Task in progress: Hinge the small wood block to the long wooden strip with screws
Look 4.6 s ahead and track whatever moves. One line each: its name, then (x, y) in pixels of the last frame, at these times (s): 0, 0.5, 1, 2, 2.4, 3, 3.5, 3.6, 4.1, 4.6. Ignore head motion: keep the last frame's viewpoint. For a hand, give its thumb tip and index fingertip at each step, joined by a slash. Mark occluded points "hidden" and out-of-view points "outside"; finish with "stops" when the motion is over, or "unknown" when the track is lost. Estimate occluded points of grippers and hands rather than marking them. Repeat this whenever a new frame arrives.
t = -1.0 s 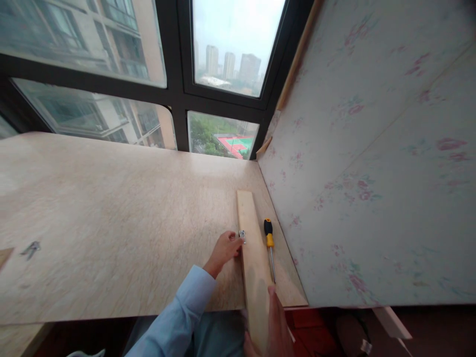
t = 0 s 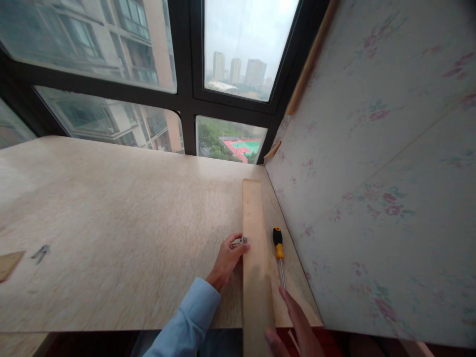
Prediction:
yellow and black screwdriver: (280, 252) (280, 252) (280, 252) (293, 235) (265, 236) (254, 239) stops
right hand: (272, 325)/(283, 289) (249, 240)/(242, 240) (261, 239)/(259, 233) (300, 237)/(309, 224) (274, 240)/(279, 226) (260, 246)/(267, 229) (257, 242)/(272, 215) (259, 247)/(272, 217) (252, 243)/(267, 217) (257, 246)/(277, 216)

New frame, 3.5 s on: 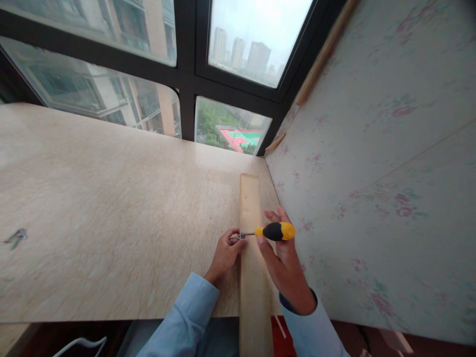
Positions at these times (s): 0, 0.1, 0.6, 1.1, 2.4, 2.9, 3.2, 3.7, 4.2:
yellow and black screwdriver: (260, 232) (259, 235) (258, 236) (260, 235) (261, 232) (264, 231) (263, 231) (299, 235) (280, 244)
right hand: (262, 236)/(278, 209) (263, 241)/(279, 211) (257, 237)/(273, 210) (262, 239)/(283, 210) (254, 232)/(285, 201) (257, 233)/(286, 203) (259, 230)/(282, 205) (292, 217)/(303, 207) (272, 239)/(274, 231)

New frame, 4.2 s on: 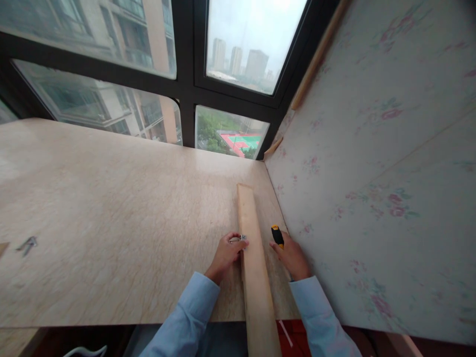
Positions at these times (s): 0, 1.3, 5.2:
right hand: (273, 242)/(275, 235) (245, 246)/(255, 229) (225, 227)/(229, 227)

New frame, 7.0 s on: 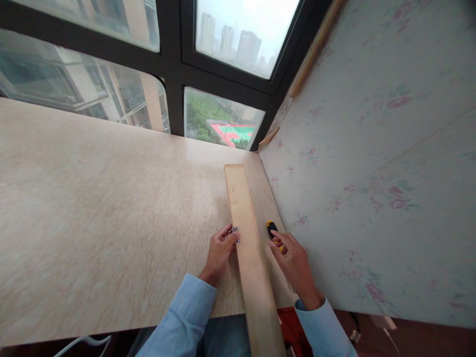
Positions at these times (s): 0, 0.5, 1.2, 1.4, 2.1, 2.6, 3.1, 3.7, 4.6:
yellow and black screwdriver: (281, 248) (279, 244) (281, 245) (273, 244) (258, 247) (255, 252) (254, 249) (256, 252) (252, 257)
right hand: (271, 243)/(269, 232) (274, 241)/(273, 244) (279, 248)/(275, 237) (272, 247)/(269, 237) (252, 251)/(262, 241) (263, 260)/(258, 240) (252, 255)/(262, 231) (252, 258)/(268, 222) (263, 266)/(267, 227)

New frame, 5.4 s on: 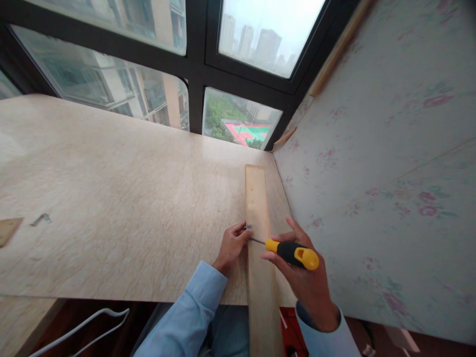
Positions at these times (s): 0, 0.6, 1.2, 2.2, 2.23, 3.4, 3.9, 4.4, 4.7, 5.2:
right hand: (265, 252)/(285, 216) (267, 255)/(287, 218) (270, 250)/(286, 220) (281, 248)/(298, 215) (282, 247)/(298, 215) (285, 253)/(301, 219) (275, 250)/(293, 216) (272, 249)/(297, 215) (281, 250)/(288, 222) (279, 252)/(280, 226)

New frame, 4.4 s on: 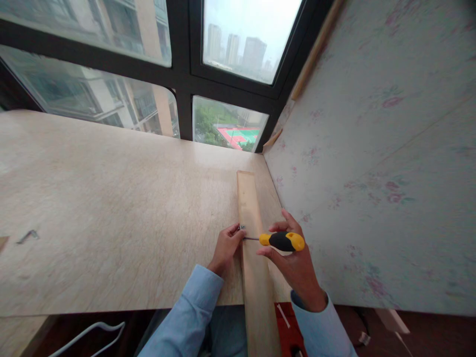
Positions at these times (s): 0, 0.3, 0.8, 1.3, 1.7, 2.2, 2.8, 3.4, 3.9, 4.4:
right hand: (261, 245)/(283, 211) (270, 246)/(275, 219) (268, 248)/(269, 224) (265, 243)/(275, 213) (258, 240)/(272, 214) (264, 243)/(268, 217) (267, 247)/(275, 211) (268, 248)/(281, 211) (260, 245)/(272, 210) (257, 239)/(275, 209)

